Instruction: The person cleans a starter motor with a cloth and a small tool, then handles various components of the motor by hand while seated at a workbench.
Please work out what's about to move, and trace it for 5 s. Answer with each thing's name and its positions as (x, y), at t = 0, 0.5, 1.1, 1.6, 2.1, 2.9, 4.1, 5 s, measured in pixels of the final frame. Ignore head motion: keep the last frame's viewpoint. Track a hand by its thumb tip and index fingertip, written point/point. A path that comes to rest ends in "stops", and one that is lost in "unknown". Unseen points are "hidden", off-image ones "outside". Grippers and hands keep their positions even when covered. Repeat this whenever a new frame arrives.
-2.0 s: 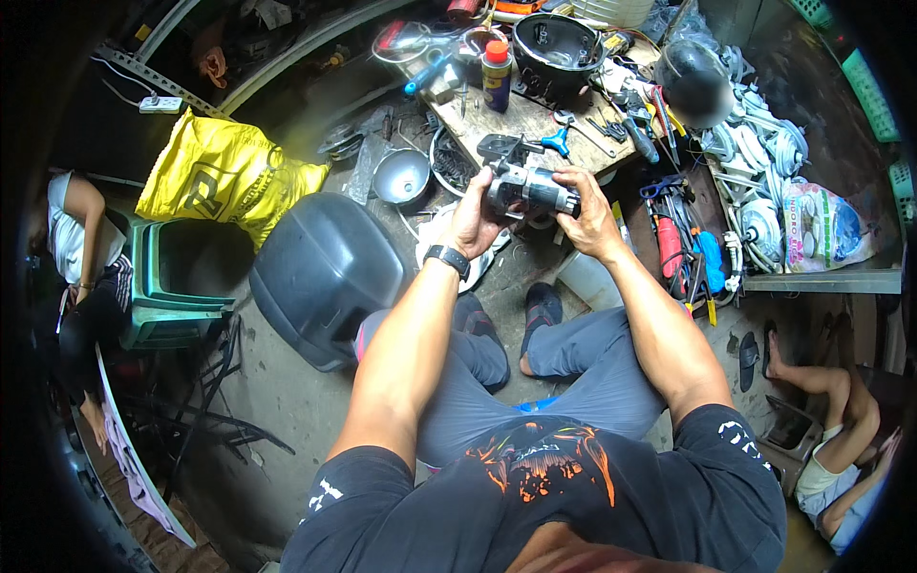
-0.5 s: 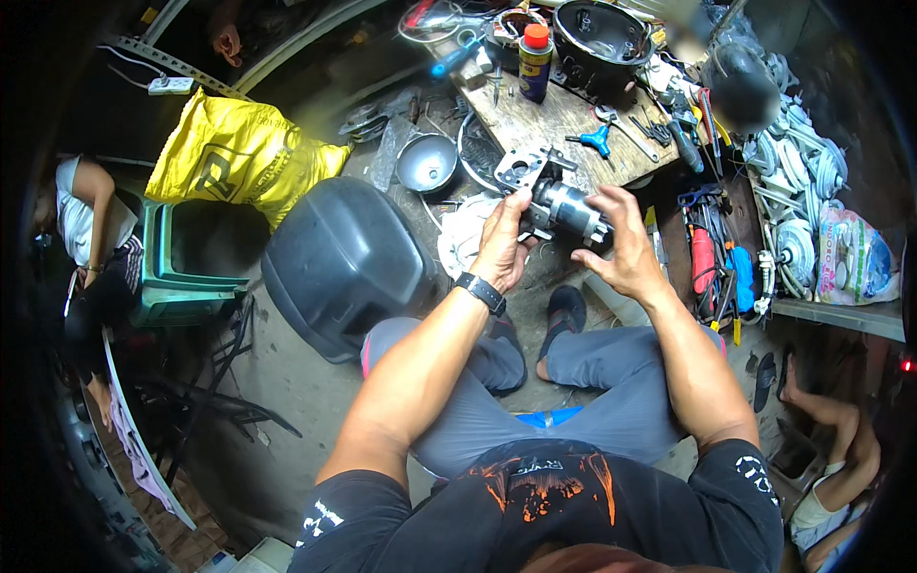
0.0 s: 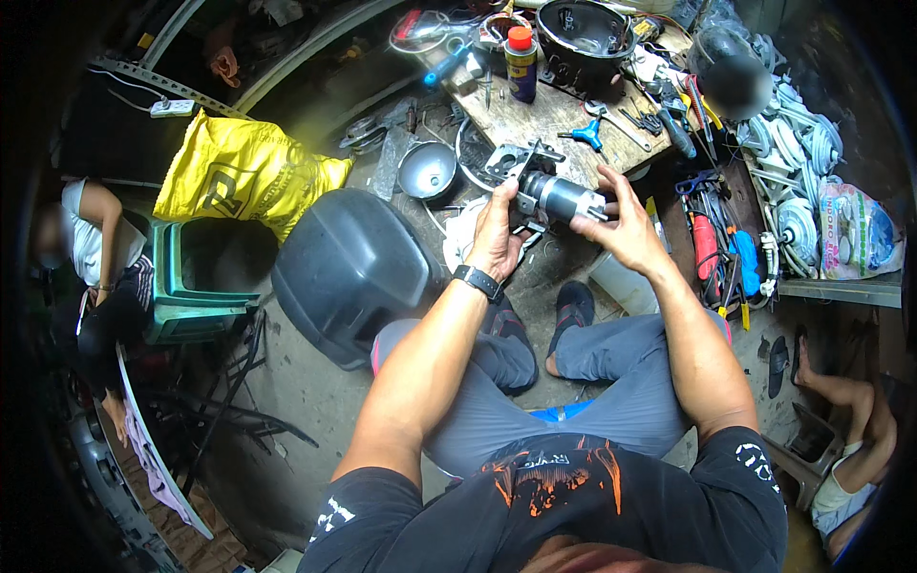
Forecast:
left hand: (510, 179)/(524, 182) (512, 176)/(526, 181) (531, 192)/(518, 188) (513, 201)/(522, 196) (520, 204)/(520, 192) (513, 193)/(520, 186) (507, 183)/(520, 182) (502, 177)/(518, 177)
right hand: (586, 214)/(603, 170) (603, 178)/(590, 195) (603, 195)/(585, 215) (579, 236)/(600, 182) (578, 238)/(589, 198) (604, 199)/(606, 189) (628, 185)/(604, 204) (584, 220)/(605, 192)

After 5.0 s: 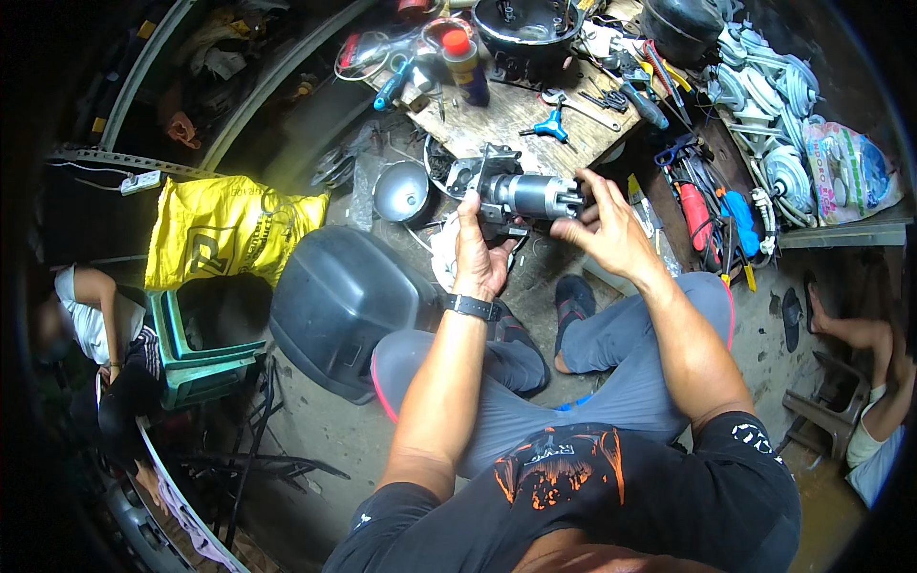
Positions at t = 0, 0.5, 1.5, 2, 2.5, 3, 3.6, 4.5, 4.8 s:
right hand: (560, 219)/(578, 184) (573, 193)/(584, 222) (564, 227)/(558, 182) (575, 227)/(557, 180) (574, 223)/(547, 183) (568, 214)/(568, 187) (573, 223)/(556, 179) (575, 220)/(548, 181) (582, 184)/(579, 228)

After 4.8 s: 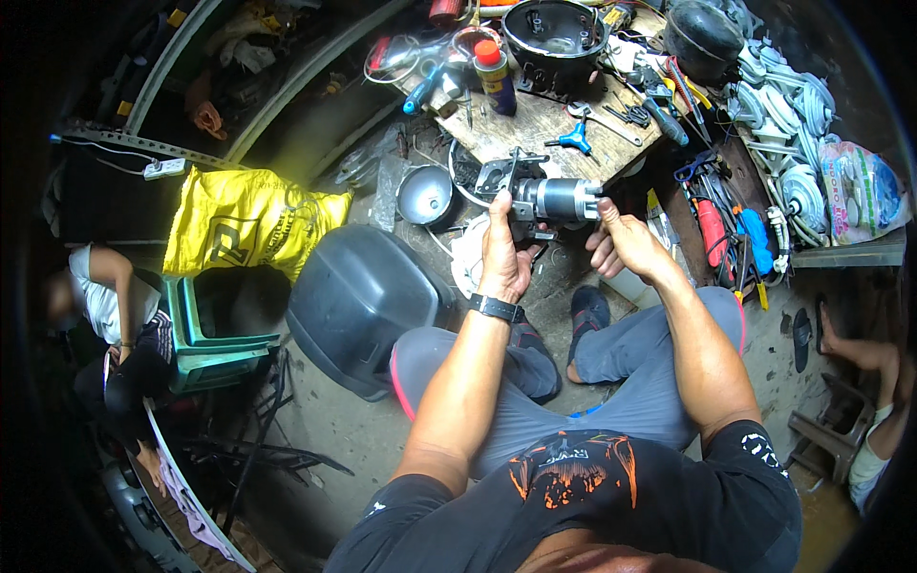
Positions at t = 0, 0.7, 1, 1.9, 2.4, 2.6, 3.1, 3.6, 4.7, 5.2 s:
metal motor assembly: (536, 198) (539, 199) (539, 199) (545, 157) (540, 151) (536, 151) (556, 150) stops
white rag: (467, 255) (467, 255) (467, 255) (488, 250) (576, 258) (594, 262) (545, 201) (535, 187) (510, 225) (480, 300)
left hand: (498, 191)/(524, 198) (500, 192)/(520, 197) (502, 192)/(519, 195) (522, 162)/(505, 160) (529, 153)/(498, 147) (520, 154)/(482, 148) (523, 227)/(542, 201) (512, 215)/(515, 194) (510, 274)/(466, 216) (180, 460)/(171, 469)
right hand: (603, 197)/(598, 240) (594, 210)/(601, 189) (593, 209)/(588, 196) (516, 255)/(516, 251) (602, 246)/(589, 225) (629, 231)/(610, 205) (529, 199)/(527, 183) (498, 199)/(496, 185) (512, 160)/(517, 151) (519, 260)/(501, 229)

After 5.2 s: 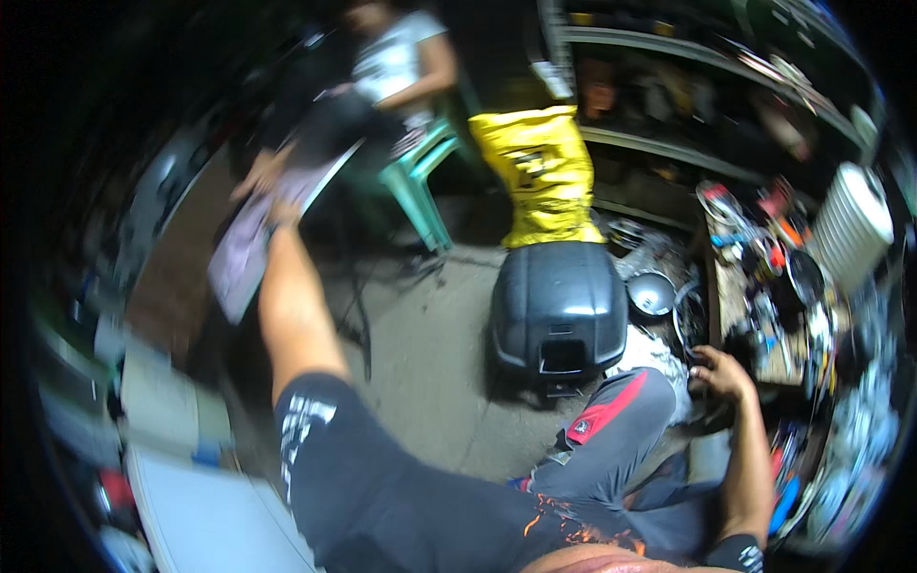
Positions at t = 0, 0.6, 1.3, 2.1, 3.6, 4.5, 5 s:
lavender towel: (261, 229) (678, 277) (716, 393) (709, 380) (578, 283) (596, 281) (596, 281)
left hand: (305, 200)/(286, 193) (650, 254)/(650, 257) (726, 347)/(734, 342) (726, 344)/(729, 347) (585, 288)/(575, 250) (749, 331)/(736, 284) (749, 331)/(735, 278)
right hand: (695, 372)/(698, 348) (645, 259)/(624, 237) (763, 343)/(754, 317) (727, 363)/(720, 349) (753, 376)/(778, 356) (768, 347)/(748, 355) (745, 362)/(769, 339)

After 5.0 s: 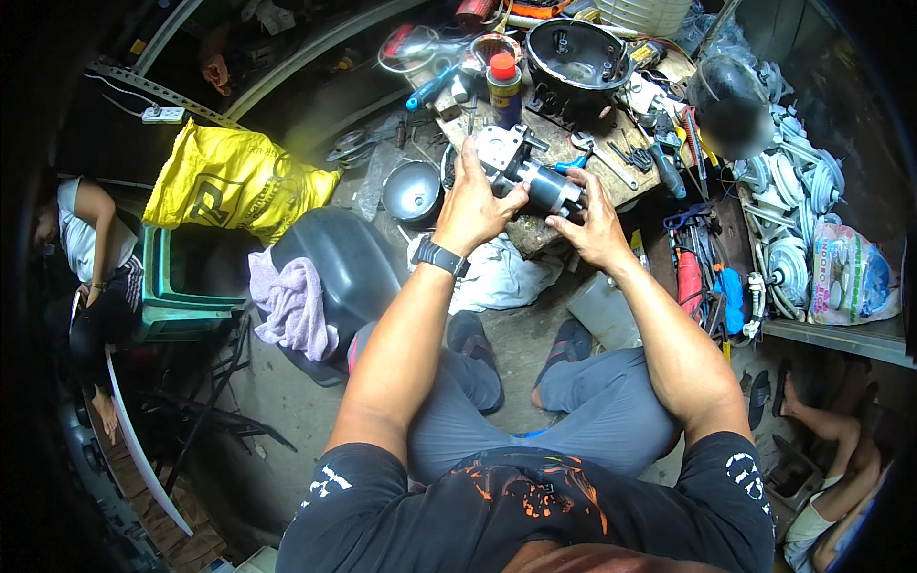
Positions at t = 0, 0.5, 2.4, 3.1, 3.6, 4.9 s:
metal motor assembly: (527, 173) (517, 174) (530, 195) stops
left hand: (526, 188)/(463, 135) (514, 180)/(460, 129) (523, 201)/(475, 146) stops
right hand: (552, 220)/(568, 172) (594, 174)/(578, 198) (607, 212)/(565, 234) (544, 246)/(571, 208) (602, 219)/(570, 231) (561, 225)/(587, 208)

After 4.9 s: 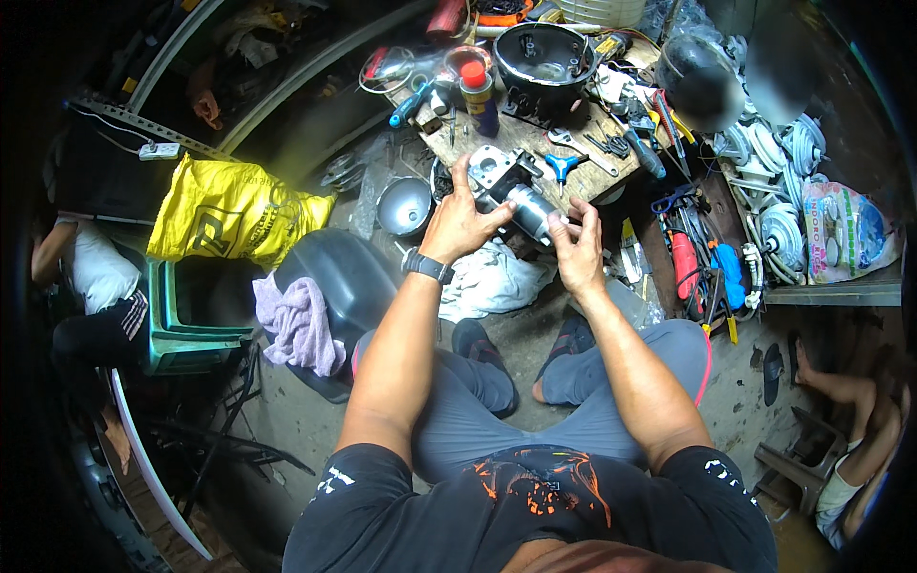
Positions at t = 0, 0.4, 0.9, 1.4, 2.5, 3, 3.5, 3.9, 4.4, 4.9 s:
right hand: (548, 219)/(572, 201) (538, 243)/(543, 206) (537, 227)/(562, 207) (531, 229)/(556, 211) (541, 225)/(558, 212) (546, 220)/(554, 216) (549, 217)/(550, 222) (559, 225)/(573, 220) (639, 179)/(644, 175) (663, 142)/(676, 133)

